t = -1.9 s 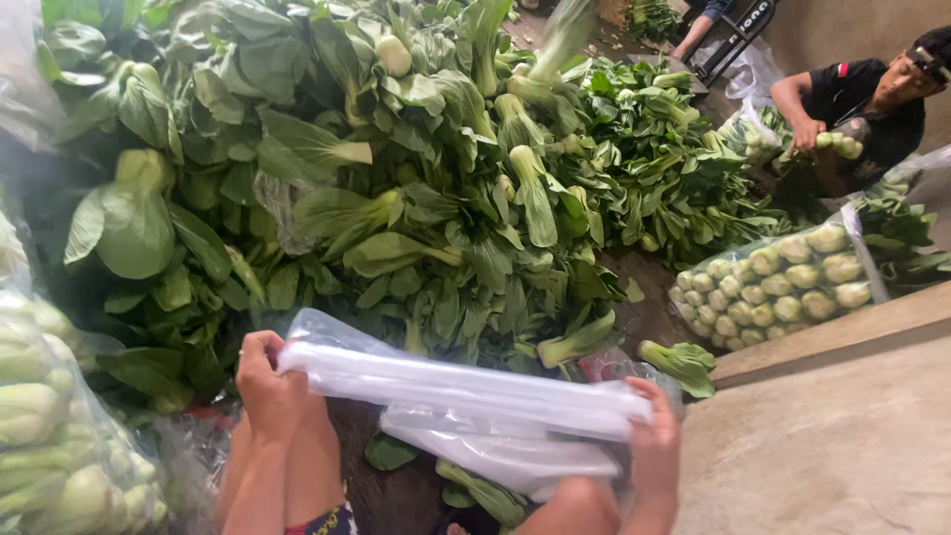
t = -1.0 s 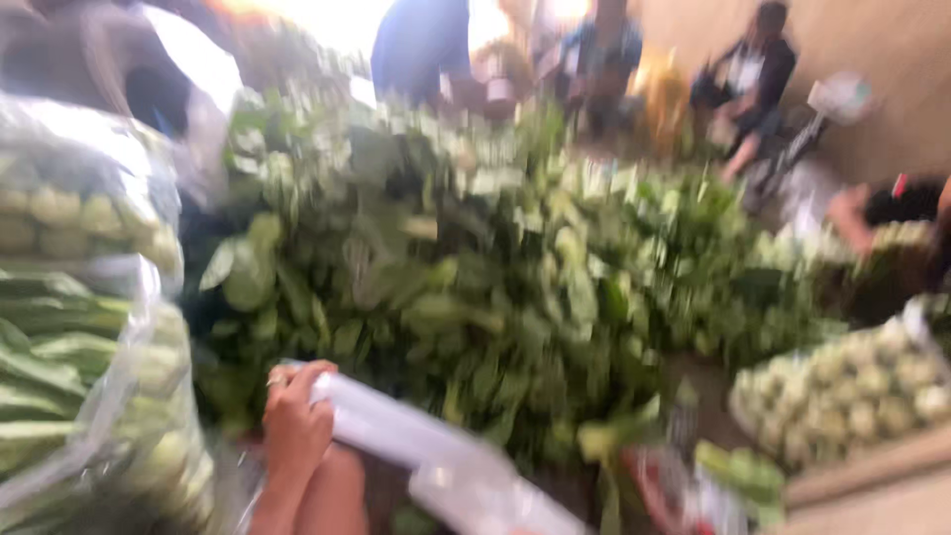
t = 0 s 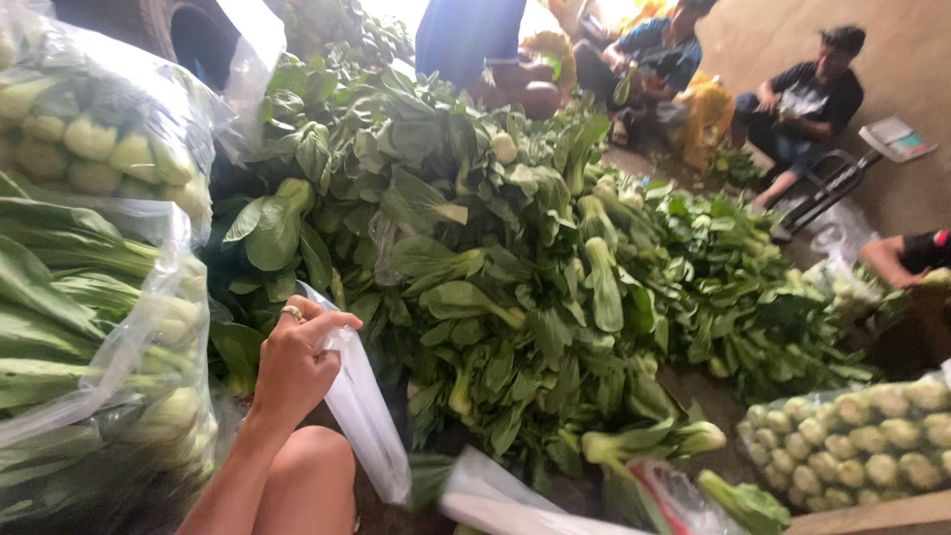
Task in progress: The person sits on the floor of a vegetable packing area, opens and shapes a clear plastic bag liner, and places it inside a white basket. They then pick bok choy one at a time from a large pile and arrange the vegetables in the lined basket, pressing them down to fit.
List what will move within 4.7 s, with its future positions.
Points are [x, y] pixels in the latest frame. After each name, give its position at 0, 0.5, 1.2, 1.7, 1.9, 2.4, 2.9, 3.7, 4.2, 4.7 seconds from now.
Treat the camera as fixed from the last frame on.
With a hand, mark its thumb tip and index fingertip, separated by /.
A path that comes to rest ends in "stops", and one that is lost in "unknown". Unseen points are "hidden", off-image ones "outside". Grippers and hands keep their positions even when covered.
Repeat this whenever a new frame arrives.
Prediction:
clear plastic bag with rolled rim: [361, 409] [394, 436] [413, 435] [446, 405] [445, 400] [454, 415] [451, 401] [455, 430] [448, 417] [441, 421]
flat stack of plastic bags: [528, 505] outside stops
left hand: [324, 352]/[352, 322] [311, 368]/[333, 343] [290, 379]/[297, 359] [310, 341]/[303, 330] [314, 341]/[307, 327] [314, 359]/[313, 345] [332, 345]/[336, 338] [328, 373]/[319, 350] [323, 370]/[318, 348] [310, 361]/[323, 351]
right hand: [627, 488]/[630, 480] [474, 513]/[480, 474] [524, 480]/[521, 461] [566, 468]/[571, 445] [552, 461]/[562, 444] [582, 474]/[587, 462] [570, 462]/[584, 450] [579, 475]/[597, 462] [563, 472]/[584, 459] [569, 473]/[588, 455]

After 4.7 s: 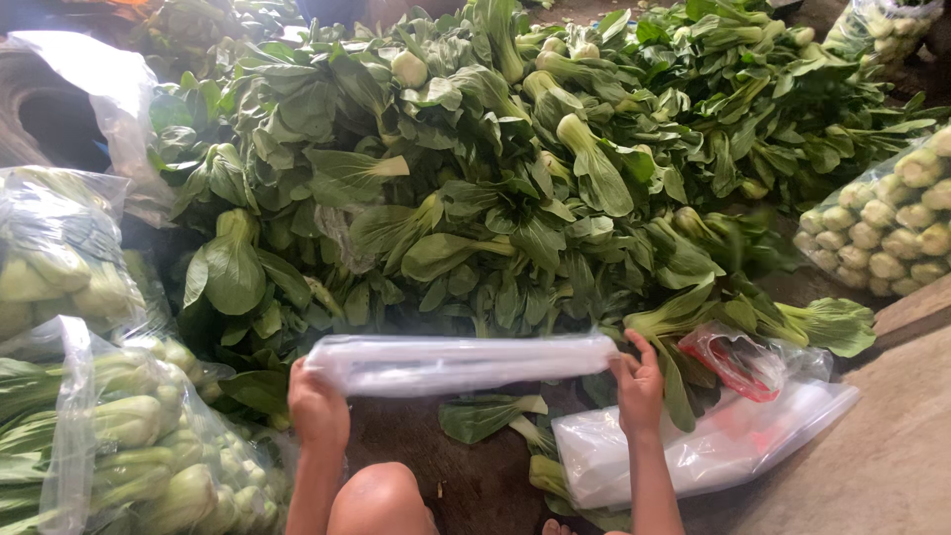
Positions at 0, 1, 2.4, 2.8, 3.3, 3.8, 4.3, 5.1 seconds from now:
clear plastic bag with rolled rim: [464, 364] [492, 395] [451, 450] [495, 455] [502, 490] [498, 523] [494, 467] [480, 388]
left hand: [311, 366]/[319, 351] [357, 402]/[350, 390] [390, 356]/[397, 337] [479, 350]/[474, 319] [469, 414]/[466, 403] [462, 456]/[458, 449] [459, 416]/[467, 411] [420, 390]/[414, 389]
right hand: [613, 356]/[628, 331] [629, 384]/[631, 367] [506, 515]/[504, 497] [485, 364]/[487, 338] [524, 412]/[525, 402] [528, 450]/[525, 436] [533, 421]/[527, 419] [555, 383]/[553, 385]

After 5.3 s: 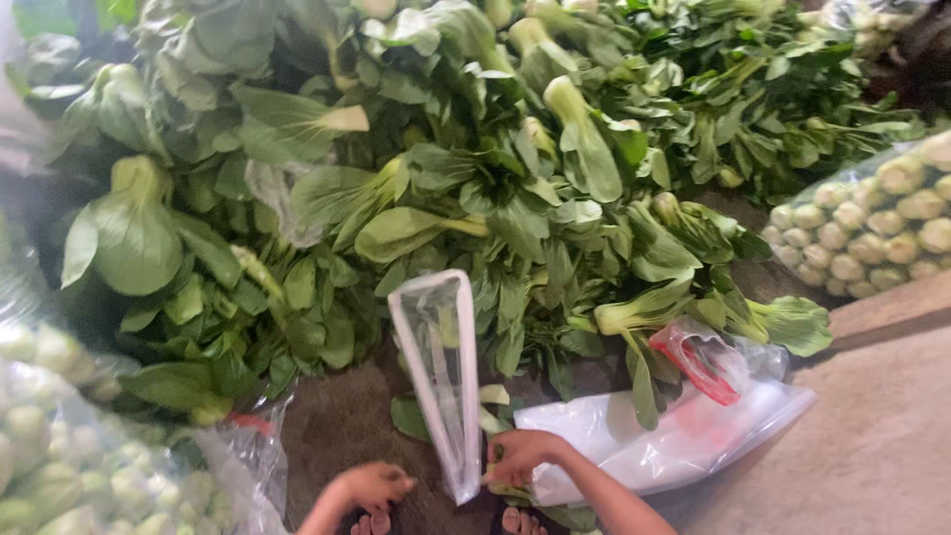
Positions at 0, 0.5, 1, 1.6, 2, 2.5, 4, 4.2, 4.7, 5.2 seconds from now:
clear plastic bag with rolled rim: [440, 379] [440, 386] [435, 388] [429, 379] [425, 387] [408, 457] [419, 471] [405, 473] stops
bok choy with round pale base: hidden hidden hidden hidden hidden hidden [536, 344] [533, 363] [502, 419] [450, 474]
left hand: [424, 477]/[416, 487] [444, 467]/[450, 458] [440, 475]/[449, 470] [412, 460]/[413, 467] [402, 465]/[407, 459] outside [442, 437]/[436, 431] [452, 455]/[446, 444] [475, 462]/[462, 410] [458, 480]/[465, 445]
right hand: [493, 475]/[492, 465] [469, 475]/[464, 468] [467, 469]/[459, 464] [475, 452]/[470, 441] [482, 450]/[483, 448] [485, 467]/[476, 434] [569, 395]/[545, 362] [544, 393]/[551, 360] [501, 416]/[512, 376] [514, 301]/[558, 292]

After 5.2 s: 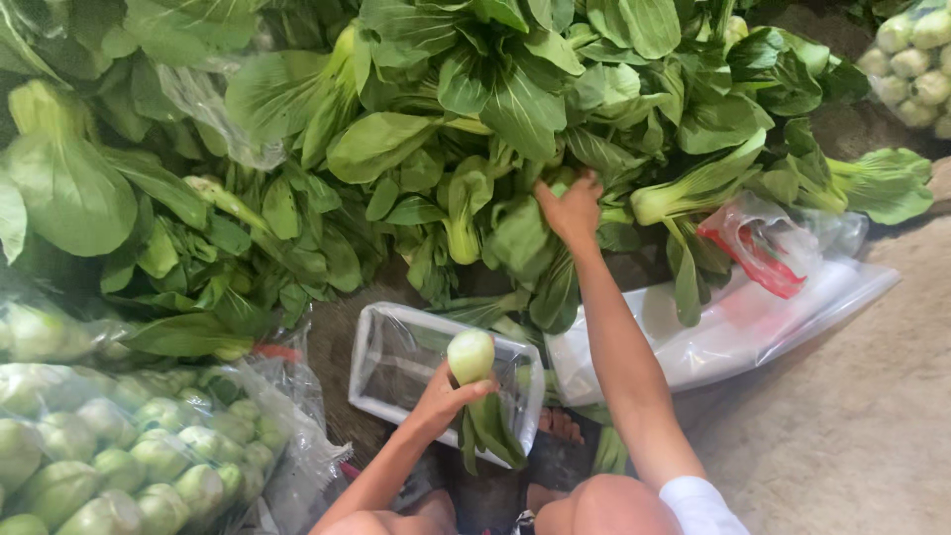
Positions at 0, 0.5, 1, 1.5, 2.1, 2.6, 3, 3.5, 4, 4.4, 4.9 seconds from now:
clear plastic bag with rolled rim: [438, 379] [438, 379] [438, 379] [438, 379] [438, 379] [438, 379] [438, 379] [438, 379] [438, 379] [422, 364] [438, 362]
bok choy with round pale base: [477, 379] [455, 363] [446, 379] [461, 378] [448, 355] [434, 348] [397, 378] [379, 388] [381, 392] [381, 391] [409, 413]
leafy bok choy head: [538, 215] [586, 302] [496, 374] [510, 367] [492, 353] [474, 336] [420, 356] [388, 356] [385, 353] [399, 354] [399, 354]
small bok choy head: [559, 282] [598, 234] [628, 285] stops
bok choy with thick stalk: hidden hidden hidden [537, 234] [531, 223] [572, 291] [429, 324] [374, 322] [371, 314] [383, 315] [407, 334]
left hand: [485, 387]/[491, 347] [475, 379]/[467, 313] [465, 403]/[466, 334] [468, 394]/[475, 339] [460, 365]/[491, 343] [466, 358]/[482, 331] [431, 368]/[437, 341] [391, 365]/[418, 370] [369, 364]/[398, 399] [341, 360]/[342, 370] [360, 375]/[365, 370]
right hand: [535, 183]/[587, 164] [599, 303]/[589, 246] [492, 388]/[484, 310] [489, 379]/[491, 313] [519, 193]/[554, 181] [581, 272]/[562, 248] [454, 345]/[445, 301] [385, 356]/[380, 291] [381, 337]/[376, 288] [362, 321]/[366, 287] [374, 331]/[377, 300]

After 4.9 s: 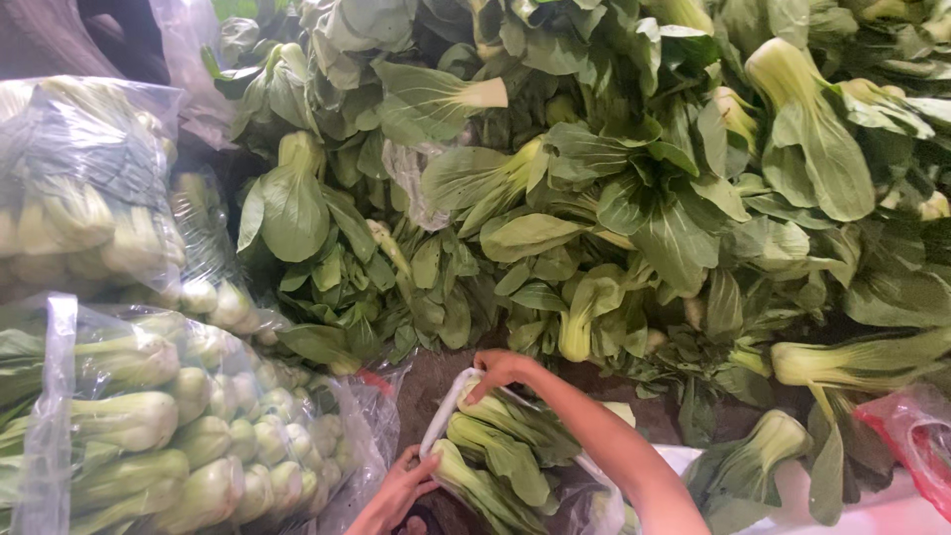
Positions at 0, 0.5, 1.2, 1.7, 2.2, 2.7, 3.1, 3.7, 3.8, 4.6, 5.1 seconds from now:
clear plastic bag with rolled rim: [520, 468] [519, 462] [523, 470] [494, 504] [493, 507] [500, 488] stops
small bok choy head: [758, 453] [758, 453] [758, 453] [758, 453] [760, 485] [609, 450] [563, 436] [650, 388] [653, 383] [682, 413] [703, 399]
large long bok choy head: [847, 361] [847, 361] [847, 361] [847, 361] [847, 361] [847, 361] [861, 371] [698, 441] [696, 444] [711, 475] [727, 464]
plump bok choy head: hidden hidden hidden hidden hidden hidden hidden hidden hidden [597, 218] [600, 348]
left hand: [438, 446]/[442, 441] [446, 457]/[444, 458] [461, 461]/[451, 461] [427, 520]/outside [452, 476]/[421, 473] [615, 464]/[614, 438] [576, 446]/[576, 412] [668, 392]/[674, 343] [676, 387]/[676, 344] [610, 247]/[651, 209] [610, 385]/[618, 300]
right hand: [464, 407]/[474, 376] [471, 411]/[466, 378] [464, 414]/[460, 383] [441, 445]/[436, 420] [743, 460]/[813, 460] [690, 455]/[706, 415] [793, 387]/[812, 342] [749, 449]/[695, 352] [739, 447]/[694, 352] [738, 479]/[738, 390] [743, 488]/[767, 390]

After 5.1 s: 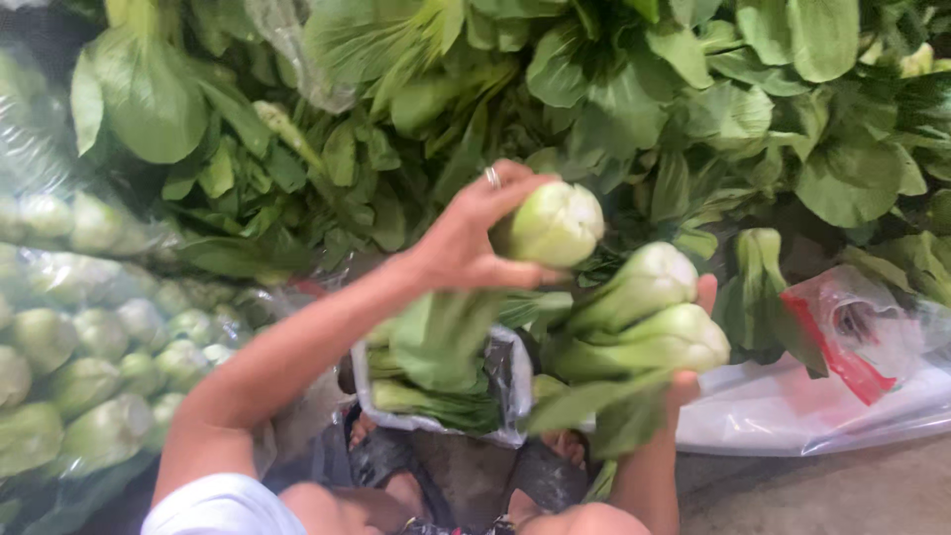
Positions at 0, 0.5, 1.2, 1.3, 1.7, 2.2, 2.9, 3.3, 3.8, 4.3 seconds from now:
clear plastic bag with rolled rim: [443, 379] [443, 379] [443, 379] [443, 379] [446, 374] [444, 370] [441, 353] [439, 341] stops
small bok choy head: [636, 290] [538, 315] [453, 336] [431, 293] [288, 250] [321, 266] [443, 373] [474, 388] [449, 350] [496, 339]
large long bok choy head: [654, 349] [559, 371] [476, 383] [443, 339] [310, 324] [352, 331] [456, 419] [477, 430] [462, 397] [503, 373]
plump bok choy head: [532, 241] [499, 319] [428, 328] [388, 297] [224, 303] [288, 301] [429, 367] [457, 378] [429, 352] [480, 345]
left hand: [542, 279]/[553, 184] [525, 385]/[493, 266] [465, 405]/[459, 304] [433, 375]/[427, 288] [314, 364]/[283, 282] [348, 352]/[282, 251] [426, 409]/[435, 311] [445, 416]/[465, 328] [432, 399]/[438, 301] [475, 380]/[481, 301]
right hand: [665, 371]/[704, 273] [576, 411]/[605, 299] [548, 437]/[552, 305] [532, 374]/[529, 300] [473, 391]/[487, 336] [476, 347]/[489, 284] [527, 396]/[541, 393] [534, 377]/[533, 370] [518, 356]/[530, 351] [518, 359]/[517, 352]

